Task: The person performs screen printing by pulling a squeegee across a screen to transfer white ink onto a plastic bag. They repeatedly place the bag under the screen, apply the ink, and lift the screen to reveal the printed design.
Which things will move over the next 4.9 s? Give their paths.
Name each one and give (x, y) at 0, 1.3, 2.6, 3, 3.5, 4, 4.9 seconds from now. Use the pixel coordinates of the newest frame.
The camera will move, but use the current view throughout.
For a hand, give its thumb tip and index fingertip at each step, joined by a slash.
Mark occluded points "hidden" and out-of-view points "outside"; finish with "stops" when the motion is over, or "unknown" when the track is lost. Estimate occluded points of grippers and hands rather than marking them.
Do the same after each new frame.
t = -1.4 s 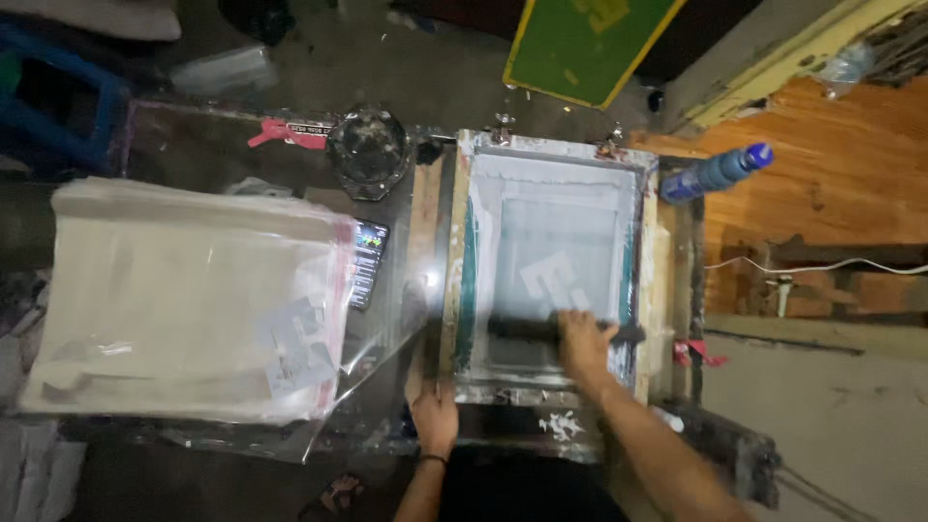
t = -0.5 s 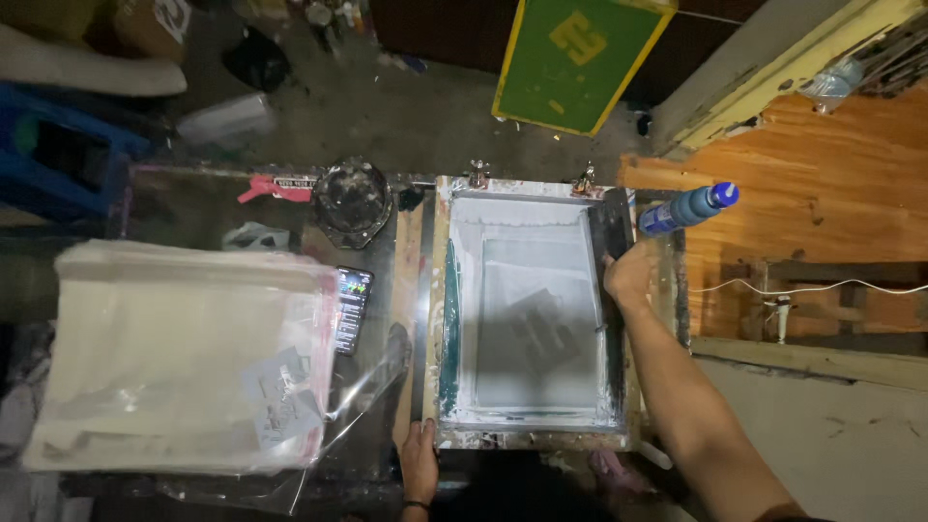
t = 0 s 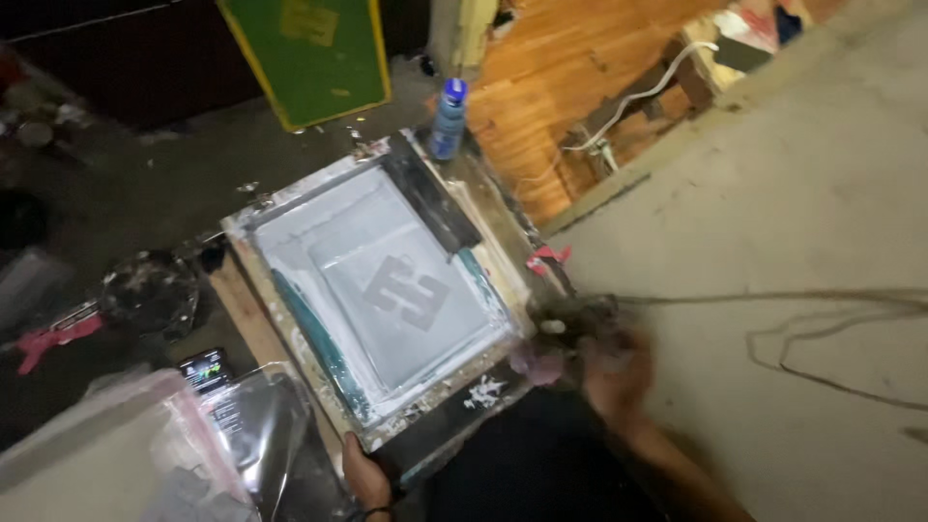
black squeegee: (431, 196) (431, 196) (431, 196) (431, 196) (431, 196) (426, 207) (349, 195)
wooden screen printing frame: (380, 290) (381, 291) (380, 295) (379, 301) (391, 289) (388, 288) (278, 264)
dark paint-stained block tool: (587, 331) (432, 282) (553, 368) (606, 337) (571, 343) stops
left hand: (347, 436)/(360, 432) (350, 438)/(369, 440) (350, 437)/(369, 436) (340, 437)/(366, 454) (350, 438)/(374, 439) (351, 439)/(368, 455) (379, 393)/(370, 387)
right hand: (589, 339)/(617, 331) (391, 261)/(394, 232) (560, 383)/(607, 348) (606, 339)/(652, 331) (553, 236)/(558, 233) (417, 210)/(436, 193) (392, 220)/(348, 177)

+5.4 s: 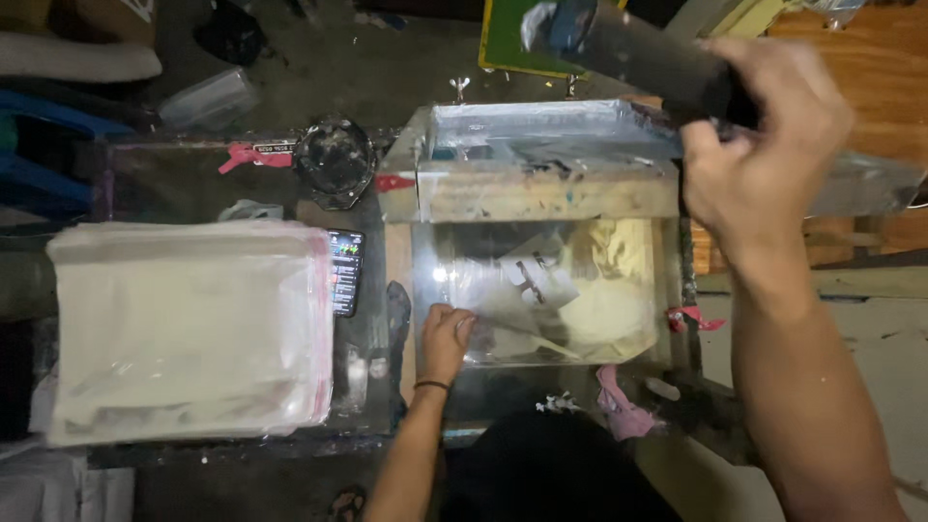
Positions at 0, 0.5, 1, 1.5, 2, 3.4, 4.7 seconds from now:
black squeegee: (667, 65) (670, 82) (656, 154) (562, 161) (539, 156) (547, 342) (550, 333)
wooden screen printing frame: (558, 160) (543, 182) (541, 211) (532, 257) (536, 257) (522, 254) (509, 255)
clear plastic bag with white logo: (544, 290) (416, 321) (272, 372) (253, 359) hidden hidden hidden
left hand: (469, 319)/(472, 317) (311, 373)/(321, 345) (241, 398)/(225, 382) (437, 360)/(439, 381) (437, 365)/(436, 385) (436, 362)/(435, 382) (419, 359)/(420, 356)
right hand: (709, 123)/(706, 48) (713, 141)/(711, 63) (696, 209)/(686, 153) (565, 178)/(546, 148) (528, 164)/(521, 151) (543, 351)/(524, 332) (543, 352)/(541, 325)

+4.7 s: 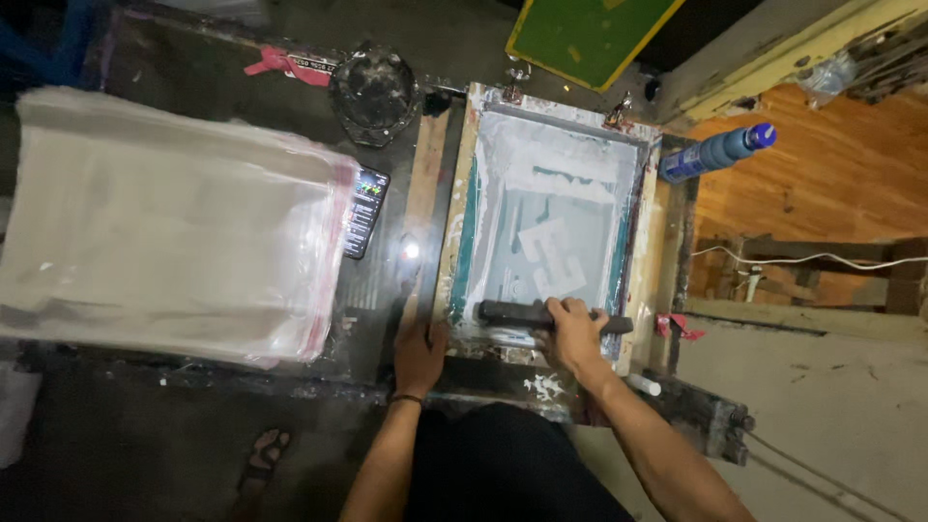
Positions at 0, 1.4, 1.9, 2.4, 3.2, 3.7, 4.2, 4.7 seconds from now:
black squeegee: (554, 318) (784, 83) hidden hidden (608, 173) (558, 262) (557, 277) (560, 247)
wooden screen printing frame: (548, 229) (640, 148) hidden hidden (561, 236) (550, 235) (546, 222) (547, 237)
clear plastic bag with white logo: hidden (572, 277) (597, 234) (411, 267) (279, 240) stops
left hand: (437, 315)/(432, 314) (455, 292)/(463, 289) (507, 284)/(503, 280) (278, 288)/(296, 269) (447, 323)/(447, 344) (440, 325)/(430, 325) (437, 324)/(432, 346) (419, 320)/(430, 340)
right hand: (544, 335)/(548, 308) (774, 96)/(867, 55) unknown

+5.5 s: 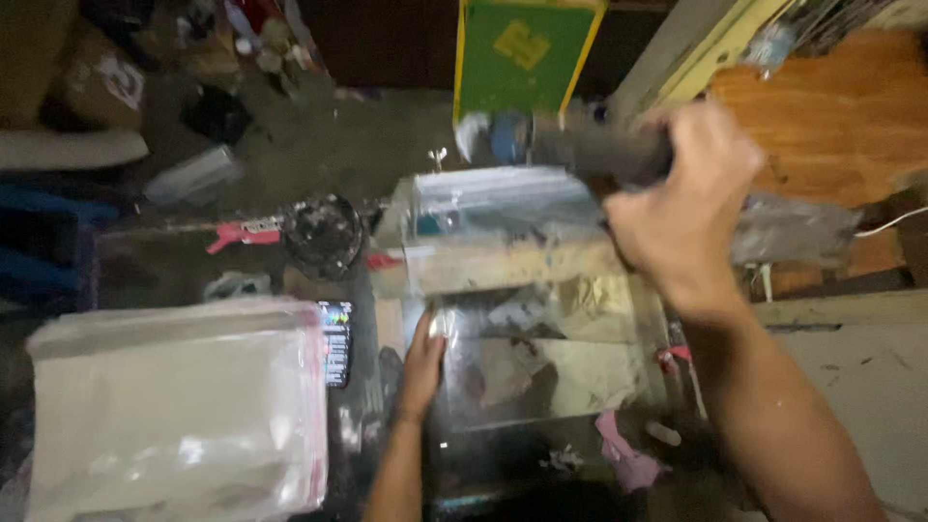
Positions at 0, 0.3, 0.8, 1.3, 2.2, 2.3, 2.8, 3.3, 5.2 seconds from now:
black squeegee: (594, 148) (589, 60) (614, 97) (610, 182) (588, 241) stops
wooden screen printing frame: (515, 229) (506, 195) (512, 204) (526, 235) (527, 320) (524, 318) (524, 312) (537, 324) (467, 324)
clear plastic bag with white logo: (539, 355) (542, 325) (521, 338) (281, 435) hidden hidden hidden hidden hidden
bunch of clear plastic bags: (177, 413) (177, 413) (177, 413) (177, 413) (177, 413) (177, 413) (177, 413) (177, 413) (202, 405)
left hand: (438, 338)/(442, 326) (453, 354)/(478, 365) (410, 397)/(412, 367) outside/(172, 503) (429, 435)/(438, 453) (427, 435)/(432, 433) (417, 431)/(418, 428) (408, 436)/(412, 436) (114, 445)/(65, 461)
right hand: (610, 140)/(645, 133) (591, 106)/(654, 53) (600, 137)/(650, 49) (628, 201)/(646, 153) (583, 243)/(604, 212) (586, 248)/(605, 223) (672, 374)/(660, 366) (654, 466)/(686, 436) (465, 475)/(474, 461)

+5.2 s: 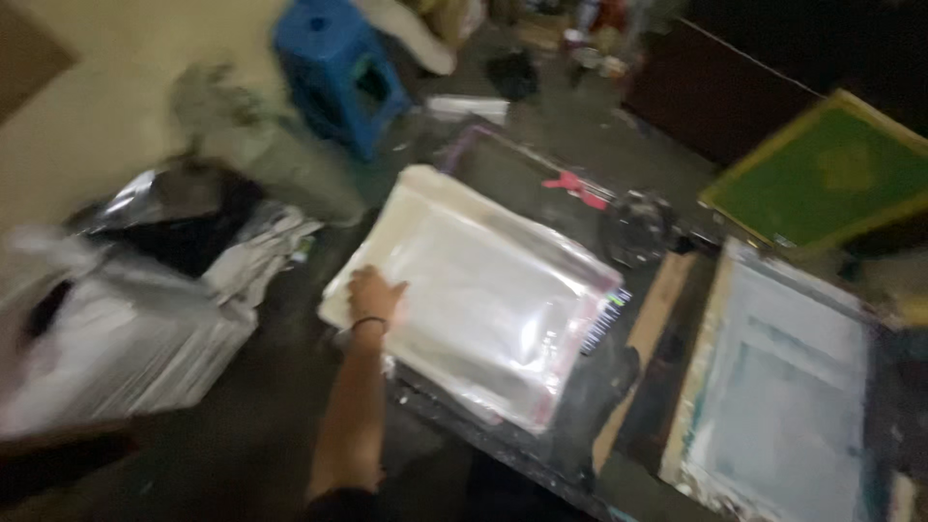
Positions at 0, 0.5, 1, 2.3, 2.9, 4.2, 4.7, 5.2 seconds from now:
bunch of clear plastic bags: (471, 297) (476, 292) (475, 298) (481, 307) (497, 319) (523, 331) (499, 326) (499, 321)
left hand: (405, 284)/(369, 272) (423, 281)/(397, 269) (431, 278)/(398, 270) (394, 293)/(386, 274) (428, 313)/(432, 287) (462, 318)/(470, 286) (430, 309)/(397, 272) (440, 290)/(407, 277)
right hand: (671, 506)/(673, 499) (556, 358)/(563, 362) (553, 349)/(561, 353) (549, 349)/(568, 336) (546, 337)/(549, 339) (568, 342)/(584, 342) (569, 336)/(586, 320) (561, 307)/(583, 309)

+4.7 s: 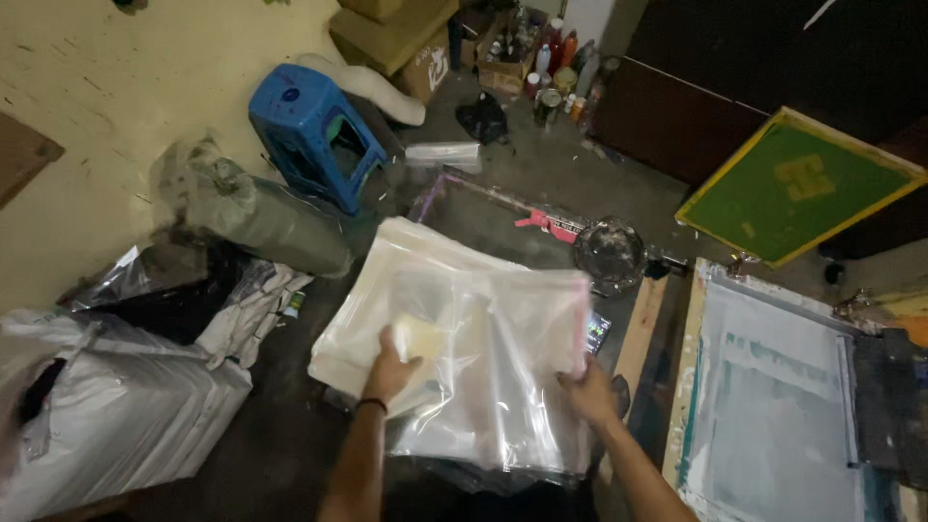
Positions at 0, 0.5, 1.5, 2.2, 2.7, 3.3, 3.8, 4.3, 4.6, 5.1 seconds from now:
bunch of clear plastic bags: (490, 370) (490, 365) (493, 332) (491, 328) (486, 328) (487, 328) (495, 341) (478, 351) (477, 353) (472, 367)
left hand: (420, 359)/(385, 326) (429, 339)/(397, 329) (425, 345)/(376, 326) (409, 328)/(403, 334) (398, 330)/(390, 326) (410, 352)/(367, 343) (404, 306)/(379, 282) (393, 347)/(400, 318) (400, 356)/(384, 337) (431, 427)/(398, 419)
right hand: (559, 373)/(576, 355) (549, 345)/(572, 344) (572, 326)/(597, 298) (563, 310)/(580, 302) (564, 299)/(586, 291) (569, 328)/(617, 291) (574, 307)/(602, 272) (549, 335)/(566, 334) (548, 339)/(557, 323) (521, 311)/(517, 296)

